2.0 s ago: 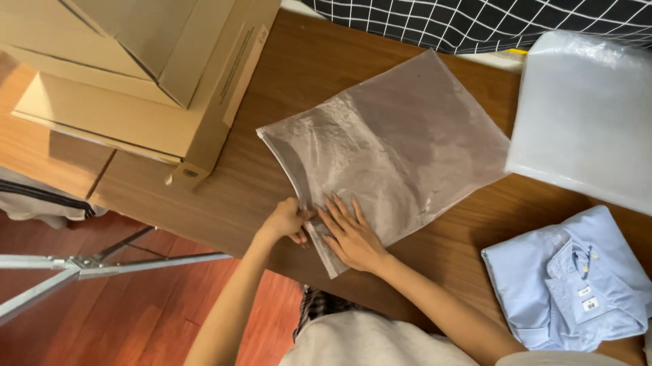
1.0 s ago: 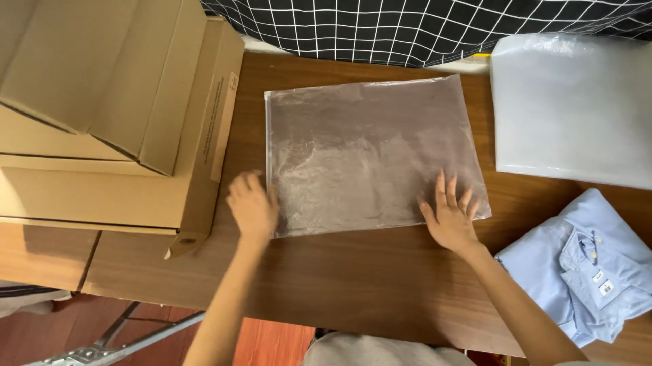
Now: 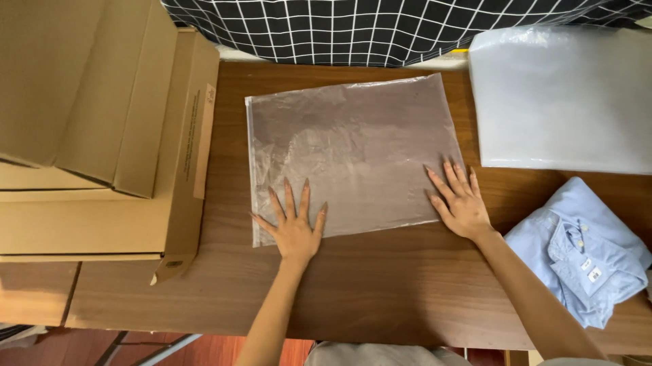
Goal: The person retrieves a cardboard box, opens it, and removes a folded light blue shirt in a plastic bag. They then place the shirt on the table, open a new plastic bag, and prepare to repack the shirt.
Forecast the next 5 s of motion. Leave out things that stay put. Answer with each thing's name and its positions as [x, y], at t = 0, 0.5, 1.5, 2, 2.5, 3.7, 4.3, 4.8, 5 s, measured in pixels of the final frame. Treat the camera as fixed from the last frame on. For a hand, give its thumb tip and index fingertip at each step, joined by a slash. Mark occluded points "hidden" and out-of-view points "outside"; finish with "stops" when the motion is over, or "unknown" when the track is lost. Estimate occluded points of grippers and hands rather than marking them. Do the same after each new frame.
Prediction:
clear plastic zip bag: [354, 158] [356, 173] [344, 178] [348, 178] [332, 188] [341, 192] [351, 202] [350, 197] [349, 196]
left hand: [325, 209]/[308, 183] [287, 186]/[266, 152] [385, 286]/[353, 235] [348, 298]/[325, 231] [278, 239]/[244, 214] [338, 266]/[326, 230] [330, 225]/[316, 200] [317, 195]/[305, 171] [292, 192]/[270, 172]
right hand: [431, 197]/[427, 173] [397, 263]/[388, 239] [414, 205]/[408, 179] [429, 222]/[430, 196] [351, 297]/[345, 269] [423, 215]/[423, 184] [380, 228]/[373, 201] [407, 184]/[405, 157] [421, 181]/[420, 157]

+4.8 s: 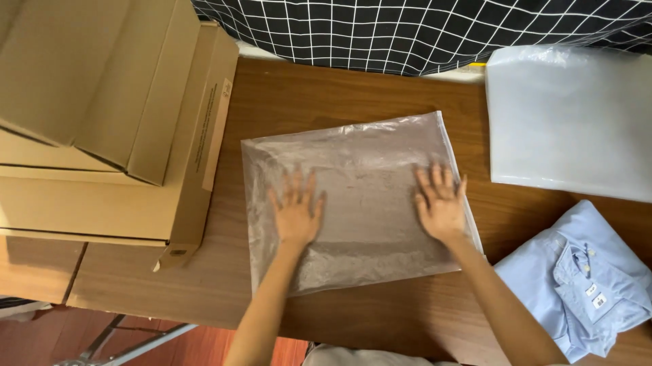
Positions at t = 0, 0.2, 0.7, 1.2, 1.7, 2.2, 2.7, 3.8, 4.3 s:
clear plastic zip bag: [357, 201] [355, 201] [356, 201] [356, 201] [356, 201] [356, 201] [356, 201] [412, 169] [568, 150]
left hand: [324, 196]/[314, 172] [300, 191]/[279, 169] [361, 154]/[362, 130] [306, 154]/[293, 134] [323, 194]/[308, 168] [339, 242]/[328, 213] [258, 233]/[240, 212] [292, 156]/[291, 152] [454, 114]/[444, 118]
right hand: [415, 193]/[415, 166] [429, 191]/[430, 167] [364, 157]/[361, 131] [415, 148]/[421, 126] [407, 191]/[405, 179] [414, 232]/[412, 208] [454, 219]/[453, 203] [540, 158]/[542, 157] outside

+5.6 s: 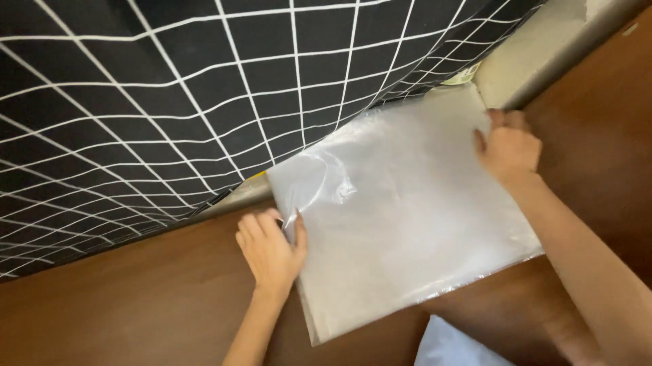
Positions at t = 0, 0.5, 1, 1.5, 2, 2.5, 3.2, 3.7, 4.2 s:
clear plastic zip bag: [399, 208] [414, 204] stops
left hand: [297, 221]/[277, 220] [353, 186]/[357, 152] [340, 177]/[334, 147] [321, 186]/[319, 156] [321, 183]/[319, 156] [359, 220]/[351, 189] [363, 220]/[350, 189] [346, 274]/[333, 242] [360, 289]/[332, 258]
right hand: [477, 134]/[489, 114] [384, 144]/[396, 110] [398, 135]/[413, 108] [430, 131]/[447, 108] [431, 120]/[451, 103] [354, 188]/[356, 158] [452, 165]/[455, 141] [392, 204]/[408, 178] [456, 228]/[471, 199]

